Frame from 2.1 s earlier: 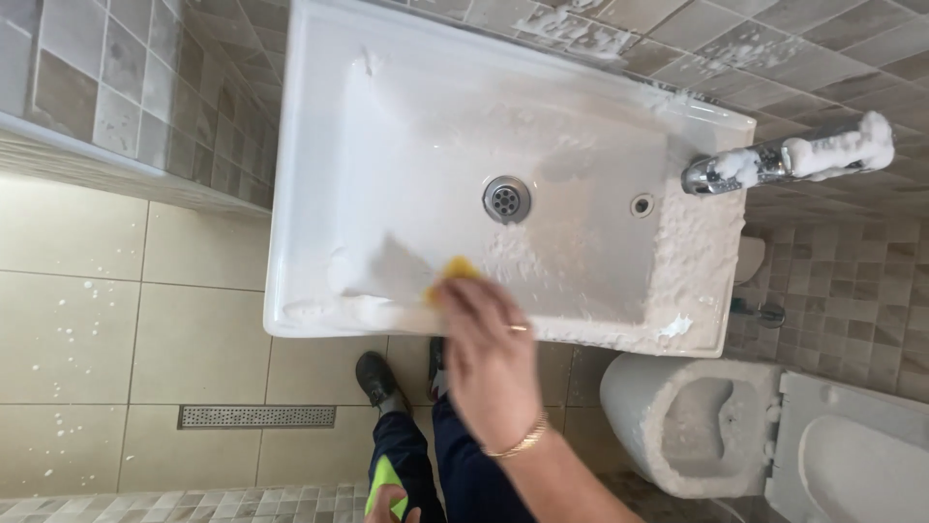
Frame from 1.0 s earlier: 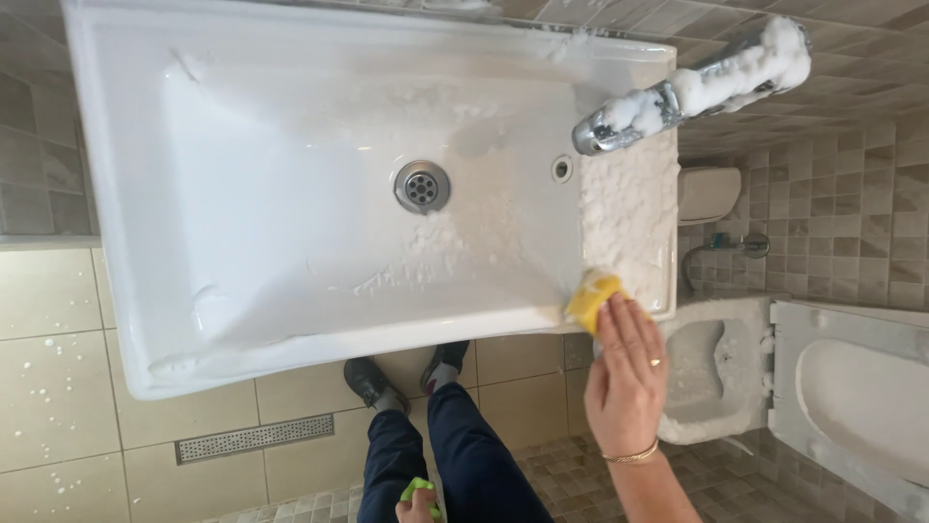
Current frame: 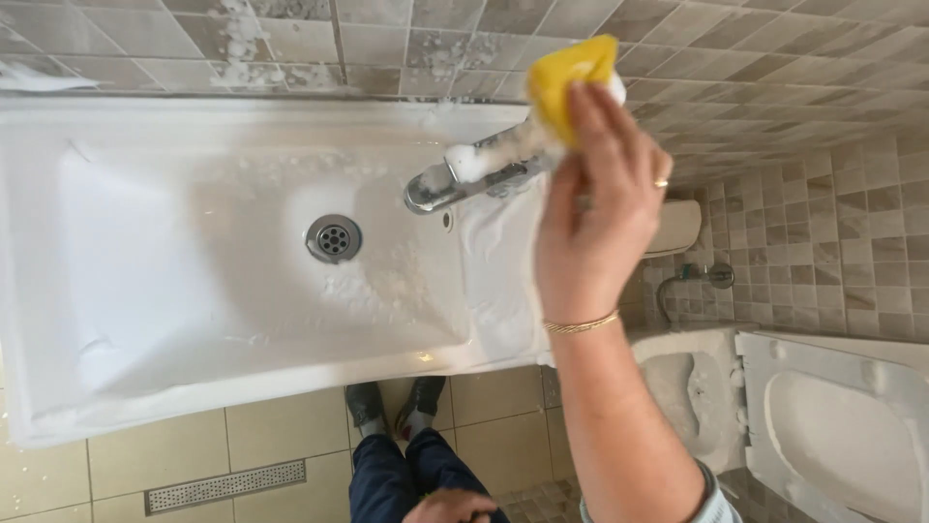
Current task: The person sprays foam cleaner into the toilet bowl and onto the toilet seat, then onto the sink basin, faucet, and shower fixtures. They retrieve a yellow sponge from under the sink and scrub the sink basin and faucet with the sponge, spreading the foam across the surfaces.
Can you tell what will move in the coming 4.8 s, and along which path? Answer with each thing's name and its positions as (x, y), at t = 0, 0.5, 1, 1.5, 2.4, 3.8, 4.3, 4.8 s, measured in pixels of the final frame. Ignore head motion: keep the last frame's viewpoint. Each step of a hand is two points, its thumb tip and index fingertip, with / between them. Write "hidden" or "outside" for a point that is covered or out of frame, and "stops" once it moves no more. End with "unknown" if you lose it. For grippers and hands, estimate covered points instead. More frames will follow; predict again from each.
yellow sponge: (570, 83) (489, 101) (604, 91) (566, 155) (611, 135) (493, 158) (451, 214) (532, 238)
chrome faucet lever: (515, 142) (556, 119) (503, 127) (528, 106) (519, 134) (528, 112) (518, 116) (518, 116)
left hand: (488, 494)/(503, 482) (442, 208)/(433, 150) (447, 160)/(432, 121) (465, 106)/(456, 64) (471, 187)/(457, 156) (449, 133)/(464, 81) (329, 302)/(293, 248) (312, 353)/(286, 302)
right hand: (584, 152)/(578, 102) (524, 156)/(496, 106) (571, 147)/(566, 93) (566, 174)/(580, 131) (584, 180)/(625, 138) (492, 206)/(475, 161) (480, 202)/(471, 176) (544, 235)/(525, 216)

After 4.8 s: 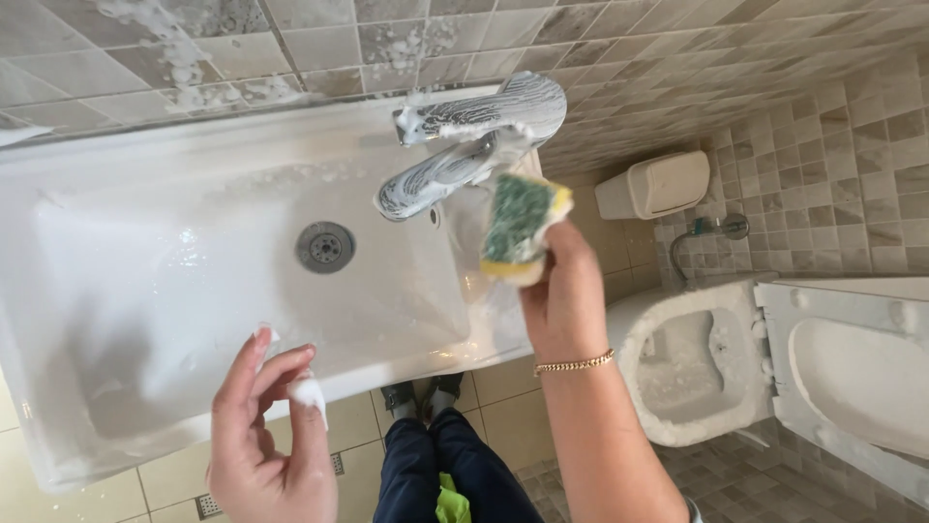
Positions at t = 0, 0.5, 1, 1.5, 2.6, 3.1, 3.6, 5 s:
yellow sponge: (523, 227) (524, 164) (439, 222) (306, 383) outside (57, 261) (362, 194) (325, 227)
left hand: (304, 380)/(269, 335) (322, 376)/(300, 328) (304, 397)/(276, 350) (233, 431)/(201, 396) outside outside outside/(28, 502) outside/(32, 513)
right hand: (533, 223)/(512, 204) (544, 181)/(530, 176) (484, 246)/(440, 209) (342, 421)/(307, 373) (63, 193)/outside (127, 270)/(76, 268) (358, 227)/(357, 199) (332, 277)/(346, 258)

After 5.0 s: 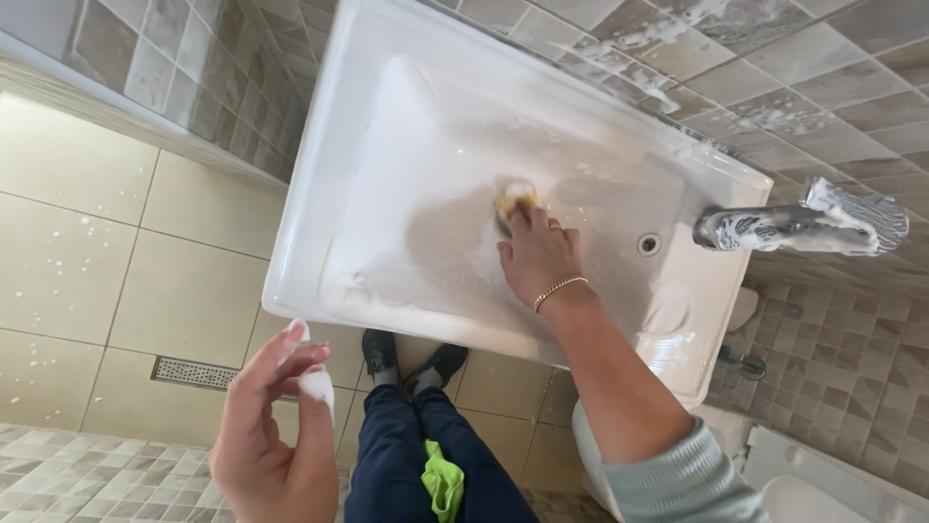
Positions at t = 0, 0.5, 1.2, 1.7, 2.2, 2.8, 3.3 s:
yellow sponge: (517, 200) (372, 291) (560, 173) (630, 188) (328, 12) (527, 81) (647, 203)
left hand: (308, 375)/(298, 334) (325, 360)/(311, 318) (315, 369)/(298, 327) (253, 409)/(245, 366) (268, 411)/(254, 369) (267, 415)/(254, 365) (339, 413)/(323, 353)
right hand: (502, 246)/(511, 235) (405, 306)/(386, 310) (553, 182)/(576, 171) (630, 180)/(649, 179) (318, 68)/(324, 15) (531, 124)/(537, 84) (668, 237)/(651, 209)

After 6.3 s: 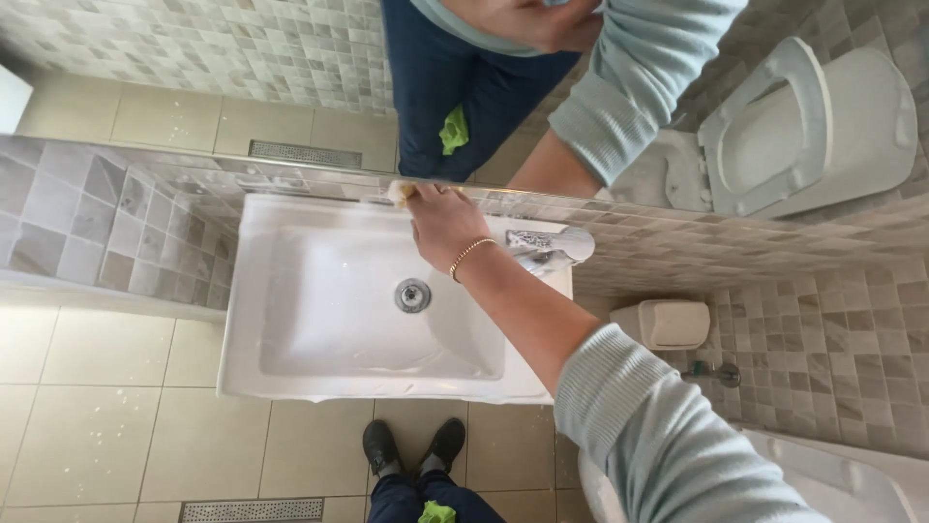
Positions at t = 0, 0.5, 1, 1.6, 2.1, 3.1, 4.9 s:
yellow sponge: (402, 192) (334, 151) (230, 88) (105, 47) (396, 196) (52, 278) (473, 216)
right hand: (416, 222)/(414, 211) (360, 145)/(359, 123) (280, 125)/(247, 79) (158, 121)/(61, 59) (406, 234)/(395, 200) (113, 272)/(47, 282) (470, 244)/(478, 212)

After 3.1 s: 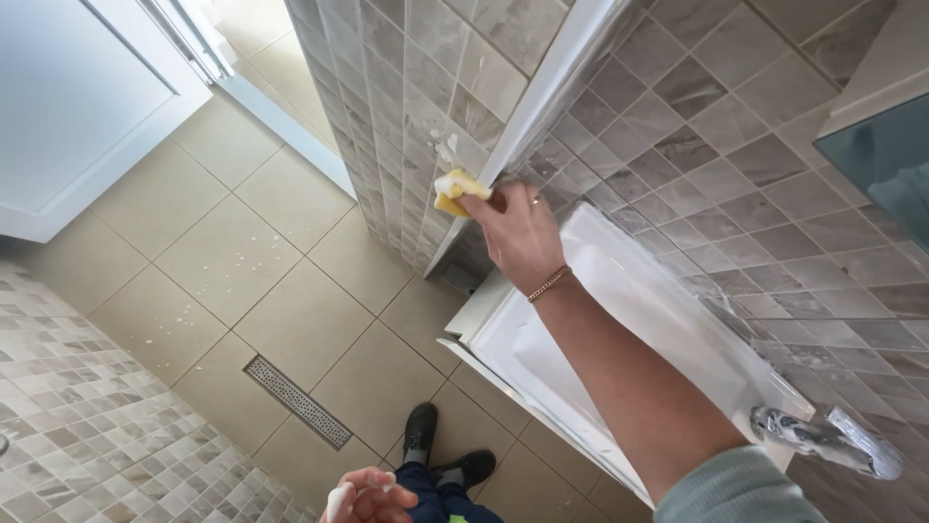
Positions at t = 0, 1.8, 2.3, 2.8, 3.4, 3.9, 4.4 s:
yellow sponge: (460, 192) (715, 337) (696, 325) (563, 228) (591, 320) (561, 342) (540, 329)
right hand: (493, 213)/(461, 195) (692, 356)/(725, 338) (685, 354)/(705, 323) (561, 251)/(563, 224) (581, 344)/(581, 329) (551, 372)/(549, 341) (539, 341)/(528, 340)

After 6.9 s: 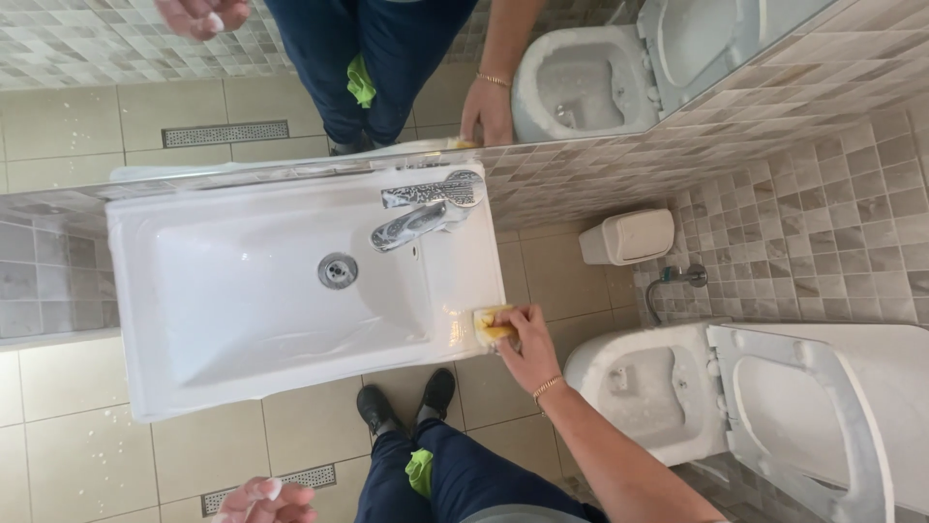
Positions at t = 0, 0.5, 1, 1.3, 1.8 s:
yellow sponge: (493, 324) (461, 155) (455, 170) (419, 242) hidden
chrome faucet lever: (433, 192) (433, 192) (433, 192) (434, 203) (474, 183)
left hand: outside/(283, 484) (266, 482)/(305, 467) (229, 467)/(272, 451) (210, 466)/(257, 448) (183, 472)/(233, 452)
right hand: (500, 330)/(495, 319) (482, 168)/(466, 150) (469, 177)/(457, 160) (432, 227)/(429, 231) (418, 226)/(415, 206)

